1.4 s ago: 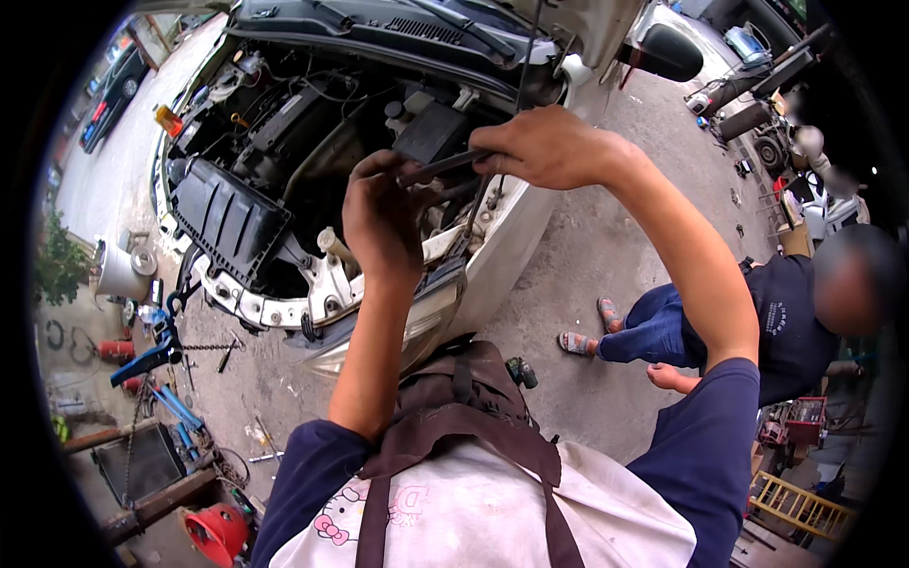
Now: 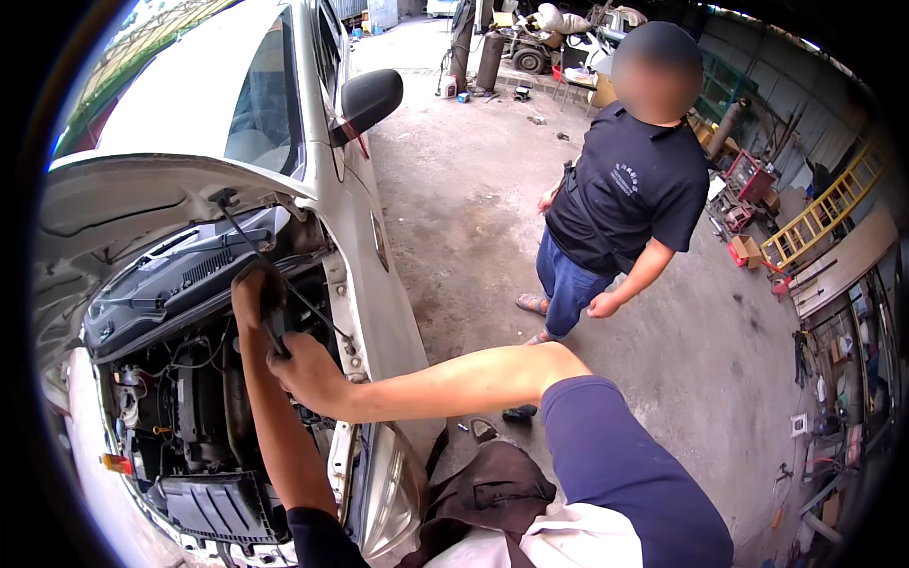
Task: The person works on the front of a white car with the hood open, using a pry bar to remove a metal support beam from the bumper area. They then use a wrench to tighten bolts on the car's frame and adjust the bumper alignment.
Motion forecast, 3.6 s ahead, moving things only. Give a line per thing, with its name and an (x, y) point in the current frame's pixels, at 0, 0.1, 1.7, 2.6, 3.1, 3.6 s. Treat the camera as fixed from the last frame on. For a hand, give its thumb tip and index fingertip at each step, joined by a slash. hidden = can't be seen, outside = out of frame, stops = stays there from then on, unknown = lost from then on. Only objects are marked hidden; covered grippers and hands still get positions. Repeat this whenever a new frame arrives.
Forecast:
dark metal wrench: (277, 339) (273, 334) (299, 318) (297, 323) (232, 384) (295, 324)
left hand: (252, 279)/(266, 283) (253, 270)/(267, 273) (256, 296)/(269, 282) (300, 330)/(275, 336) (232, 362)/(232, 359) (211, 325)/(222, 314)
right hand: (277, 359)/(289, 364) (273, 349)/(287, 358) (296, 340)/(316, 340) (275, 321)/(268, 305) (265, 300)/(299, 289) (302, 345)/(312, 340)

